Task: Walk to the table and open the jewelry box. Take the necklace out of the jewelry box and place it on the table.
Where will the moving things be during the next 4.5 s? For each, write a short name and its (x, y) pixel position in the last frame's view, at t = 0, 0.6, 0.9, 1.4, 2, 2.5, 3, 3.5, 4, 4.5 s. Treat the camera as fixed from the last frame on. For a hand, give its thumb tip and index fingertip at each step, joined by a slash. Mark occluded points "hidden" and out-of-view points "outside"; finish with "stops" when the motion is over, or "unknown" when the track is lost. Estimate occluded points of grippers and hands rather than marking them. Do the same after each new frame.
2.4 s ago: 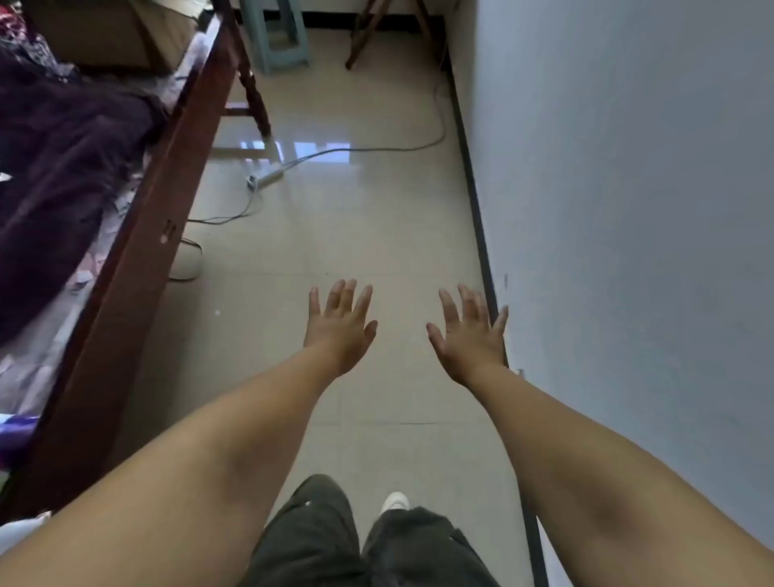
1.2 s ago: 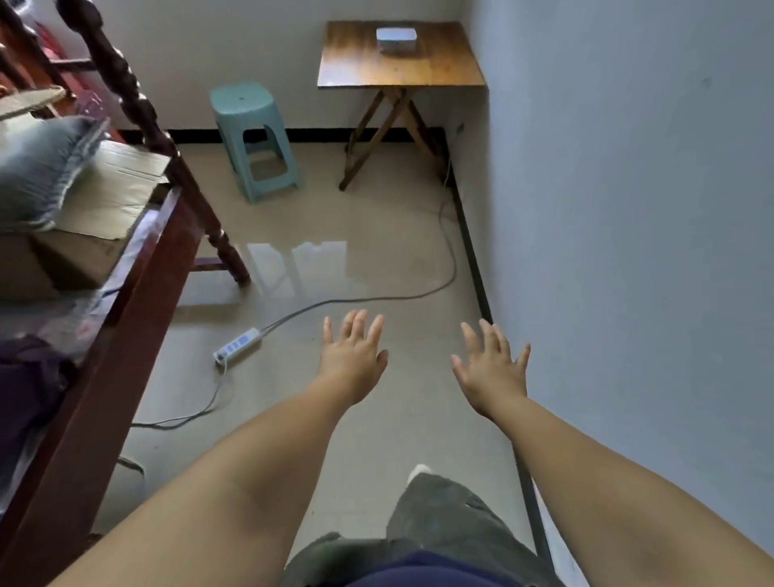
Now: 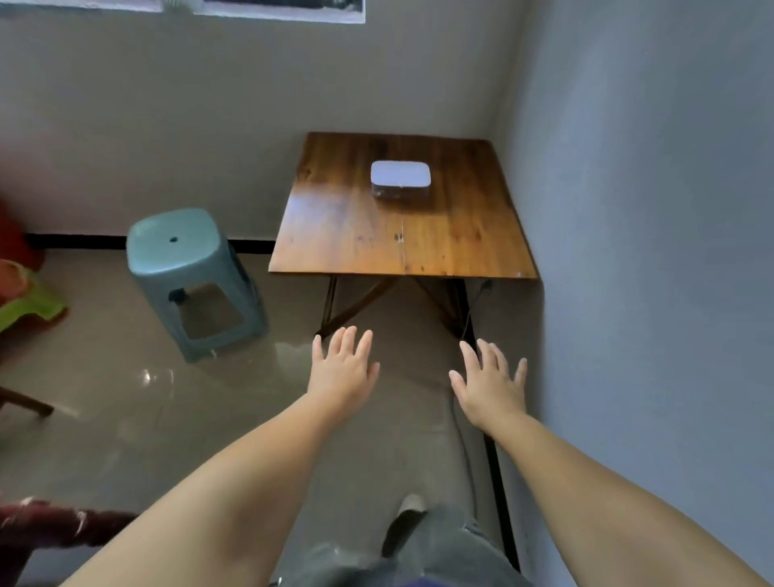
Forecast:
clear jewelry box with white lid: (400, 178) (400, 178) (400, 178) (401, 174) (402, 154) (401, 160) (398, 152) stops
silver necklace with small pale pendant: hidden hidden hidden hidden (381, 175) (381, 175) (382, 163) (383, 151) (373, 160) (344, 212)
left hand: (374, 358)/(365, 325) (379, 207)/(371, 193) (379, 185)/(369, 179) (370, 172)/(375, 181) (371, 184)/(372, 182) (371, 184)/(370, 182) (372, 182)/(371, 181) (382, 161)/(383, 154) (356, 156)/(357, 164) (336, 172)/(334, 180)
right hand: (457, 368)/(466, 340) (424, 215)/(435, 204) (404, 191)/(409, 178) (403, 199)/(400, 186) (425, 127)/(425, 129) (428, 147)/(434, 143) (379, 178)/(380, 181) (381, 147)/(378, 145) (384, 149)/(383, 145) (348, 221)/(347, 222)

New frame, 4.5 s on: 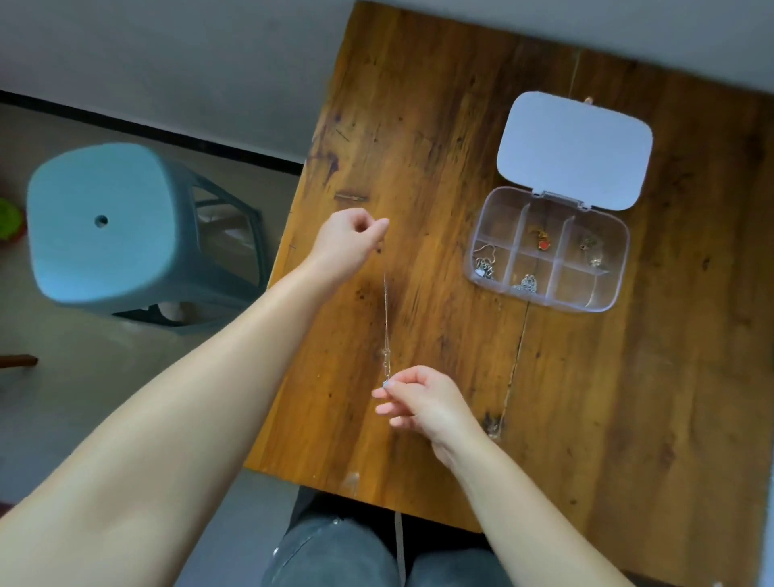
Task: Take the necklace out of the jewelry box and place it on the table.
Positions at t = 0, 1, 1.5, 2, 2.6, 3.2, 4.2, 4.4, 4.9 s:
silver necklace with small pale pendant: (387, 321) (372, 302) stops
gold necklace with red pendant: hidden hidden hidden (599, 218) (493, 308) (411, 339) (439, 367) stops
rose-gold necklace with flower pendant: (591, 251) (591, 251) (591, 251) (591, 251) (591, 251) (591, 251) hidden hidden (635, 279)
left hand: (386, 217)/(379, 241) (482, 281)/(475, 248) (483, 279)/(473, 261) (509, 262)/(509, 212) (445, 348)/(465, 356) (405, 387)/(405, 393) (500, 294)/(497, 274) (507, 281)/(501, 273) (596, 300)/(604, 254)
right hand: (387, 380)/(384, 383) (554, 242)/(544, 225) (530, 250)/(528, 245) (562, 208)/(559, 216) (541, 185)/(535, 189) (451, 244)/(443, 246) (609, 264)/(586, 259) (593, 273)/(582, 266) (634, 275)/(623, 267)

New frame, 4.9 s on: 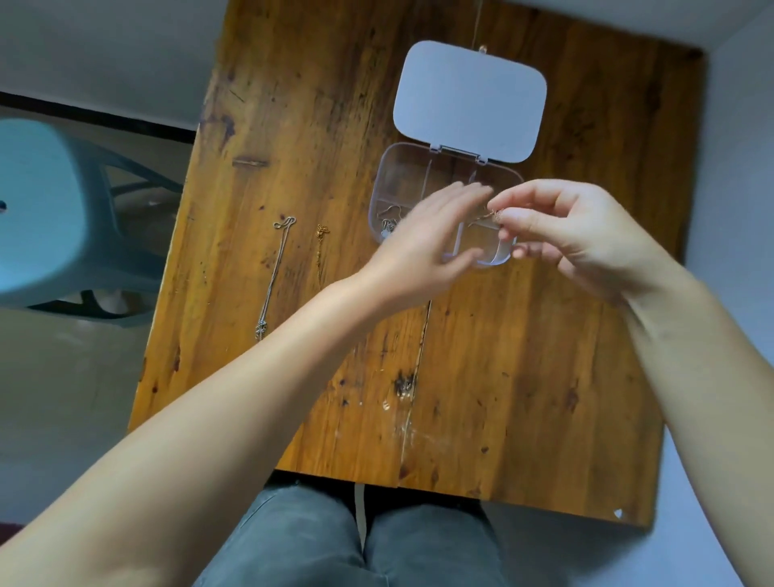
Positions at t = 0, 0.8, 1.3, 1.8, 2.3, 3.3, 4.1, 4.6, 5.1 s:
rose-gold necklace with flower pendant: (489, 218) (386, 313) (372, 330) stops
silver necklace with round white pendant: (389, 219) (389, 219) (389, 219) (389, 219) (381, 231) (444, 354) stops
thin silver necklace with crystal pendant: (434, 242) (434, 242) (434, 242) (434, 242) (434, 242) (434, 242) hidden hidden (536, 293)
left hand: (479, 248)/(487, 202) (373, 233)/(344, 253) (374, 260)/(376, 262) (376, 233)/(381, 203) (378, 233)/(381, 198) (462, 286)/(450, 290) (388, 242)/(384, 234) (392, 239)/(392, 221) (497, 271)/(486, 296)
right hand: (498, 216)/(487, 209) (424, 371)/(412, 369) (370, 381)/(368, 383) (394, 228)/(384, 206) (380, 232)/(378, 227) (441, 410)/(434, 397) (419, 226)/(422, 238) (434, 229)/(424, 228) (571, 322)/(564, 305)

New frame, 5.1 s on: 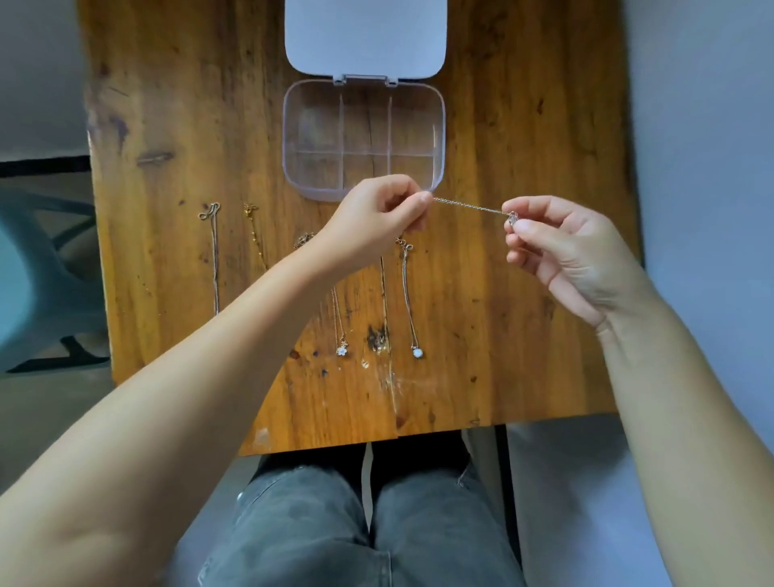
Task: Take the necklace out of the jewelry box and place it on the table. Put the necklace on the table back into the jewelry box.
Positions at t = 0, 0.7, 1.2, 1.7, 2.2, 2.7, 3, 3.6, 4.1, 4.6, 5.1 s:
silver necklace with small pale pendant: (215, 264) (215, 264) (215, 264) (225, 288) (189, 238) (298, 112) (328, 105) (319, 125) stops
gold necklace with red pendant: (258, 242) (258, 242) (258, 242) (258, 242) (258, 242) (258, 242) (258, 242) (279, 294) (244, 273) (350, 112) (368, 135)
thin silver necklace with crystal pendant: (474, 207) (559, 290) (332, 255) stops
left hand: (427, 194)/(424, 224) (521, 201)/(511, 203) (351, 274)/(353, 276) (231, 341)/(222, 339) (155, 250)/(155, 248) (250, 121)/(266, 118) (301, 100)/(314, 98) (309, 345)/(286, 337) (234, 284)/(226, 286) (306, 140)/(300, 140) (358, 140)/(350, 127)
right hand: (512, 225)/(501, 209) (506, 336)/(506, 334) (438, 267)/(422, 268) (223, 267)/(215, 251) (193, 286)/(182, 283) (319, 24)/(302, 30) (330, 91)/(314, 97) (249, 255)/(250, 224) (275, 282)/(241, 296) (415, 42)/(401, 49) (399, 115)/(381, 110)

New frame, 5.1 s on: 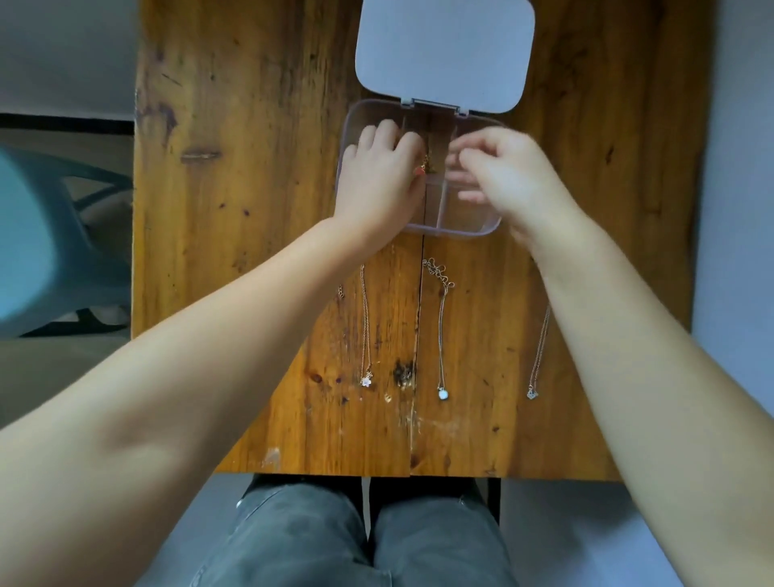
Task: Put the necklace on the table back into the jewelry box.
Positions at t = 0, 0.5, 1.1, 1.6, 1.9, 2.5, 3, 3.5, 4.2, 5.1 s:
rose-gold necklace with flower pendant: (365, 318) (365, 318) (365, 318) (365, 318) (365, 318) (365, 318) (365, 318) (365, 318) (366, 315) (616, 329)
silver necklace with round white pendant: (441, 324) (442, 348) (471, 237) (359, 198) (371, 205) stops
thin silver necklace with crystal pendant: (541, 345) (541, 345) (541, 345) (541, 345) (541, 345) (556, 341) (627, 284) (416, 210) stops
left hand: (415, 168)/(408, 152) (429, 293)/(437, 280) (389, 234)/(389, 242) (343, 177)/(348, 181) (366, 188)/(379, 194) (532, 270)/(552, 252) (536, 232)/(548, 243) (393, 176)/(408, 184) (346, 268)/(339, 255) (649, 235)/(653, 236)
right hand: (466, 151)/(446, 142) (440, 390)/(448, 377) (519, 215)/(516, 225) (376, 182)/(376, 179) (489, 224)/(469, 221) (526, 391)/(529, 389) (665, 275)/(659, 274) (444, 181)/(438, 179) (359, 379)/(376, 373) (597, 411)/(606, 414)

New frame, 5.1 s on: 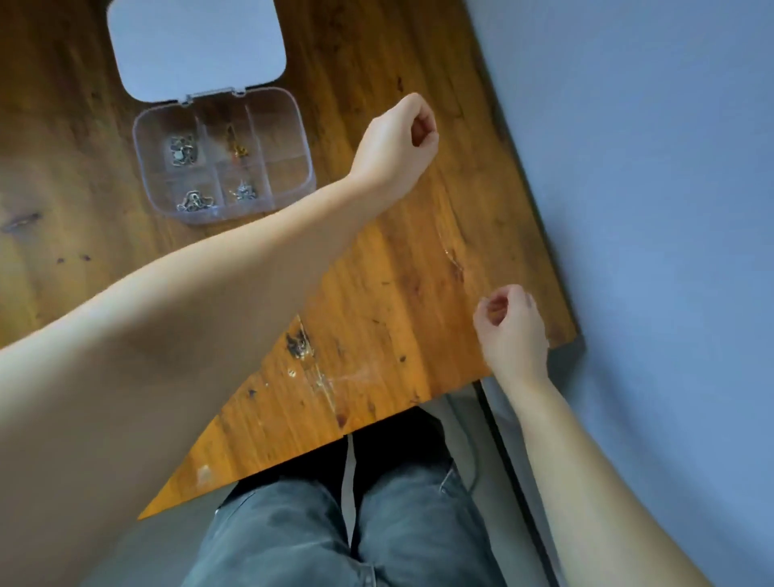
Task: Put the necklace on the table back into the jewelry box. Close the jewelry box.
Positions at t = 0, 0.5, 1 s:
rose-gold necklace with flower pendant: (457, 224) (490, 232) hidden
left hand: (427, 129)/(432, 129) (461, 167)/(465, 160) (138, 69)/(122, 58)
right hand: (480, 303)/(488, 302) (500, 297)/(505, 294) (328, 76)/(327, 70)

